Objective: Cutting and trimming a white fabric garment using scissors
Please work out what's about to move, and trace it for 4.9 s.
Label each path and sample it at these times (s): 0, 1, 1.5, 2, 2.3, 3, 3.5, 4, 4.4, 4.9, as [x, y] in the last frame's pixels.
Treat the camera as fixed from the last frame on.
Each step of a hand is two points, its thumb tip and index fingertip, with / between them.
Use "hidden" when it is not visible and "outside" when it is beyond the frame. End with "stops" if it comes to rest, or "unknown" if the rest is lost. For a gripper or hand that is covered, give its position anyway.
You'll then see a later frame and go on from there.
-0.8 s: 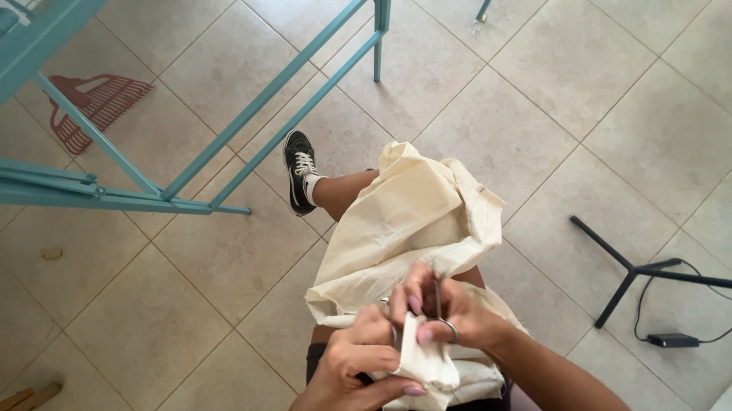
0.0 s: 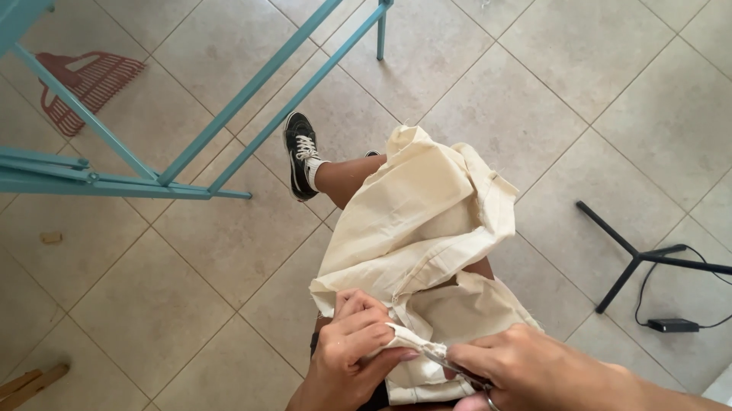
left hand: [421, 348]/[381, 352] [430, 355]/[386, 356] [431, 356]/[388, 359] [434, 356]/[390, 358] [436, 356]/[390, 360] [442, 360]/[402, 363] [443, 358]/[409, 366] [442, 358]/[411, 362] [442, 358]/[412, 362] [444, 362]/[421, 368]
right hand: [456, 405]/[464, 376] [454, 406]/[487, 372] [453, 404]/[486, 369] [458, 407]/[485, 371] [458, 407]/[486, 370] [446, 393]/[474, 367] [448, 401]/[477, 368] [451, 398]/[480, 368] [454, 404]/[481, 369] [449, 381]/[476, 362]

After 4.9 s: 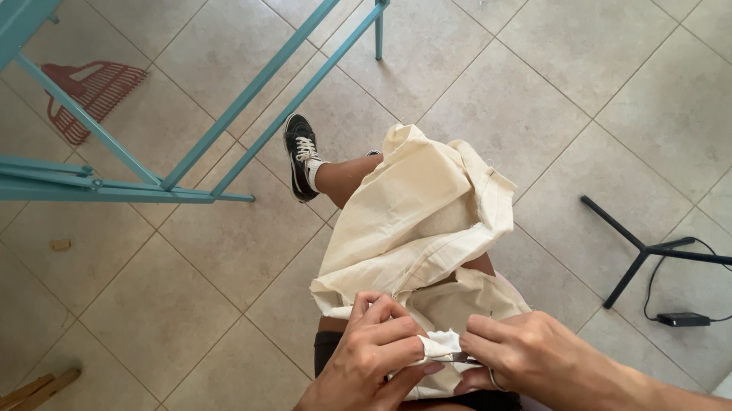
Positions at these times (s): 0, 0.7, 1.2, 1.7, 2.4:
cream white fabric garment: [414, 245] [414, 247] [414, 243] [408, 266] [385, 251]
metal scissors: [464, 360] [466, 361] [478, 320] [462, 294] [462, 231]
left hand: [442, 357]/[420, 363] [448, 357]/[425, 363] [452, 366]/[437, 356] [343, 305]/[351, 310] [275, 234]/[279, 234]
right hand: [450, 376]/[477, 357] [451, 384]/[483, 365] [451, 343]/[450, 320] [438, 292]/[434, 276] [414, 259]/[416, 234]

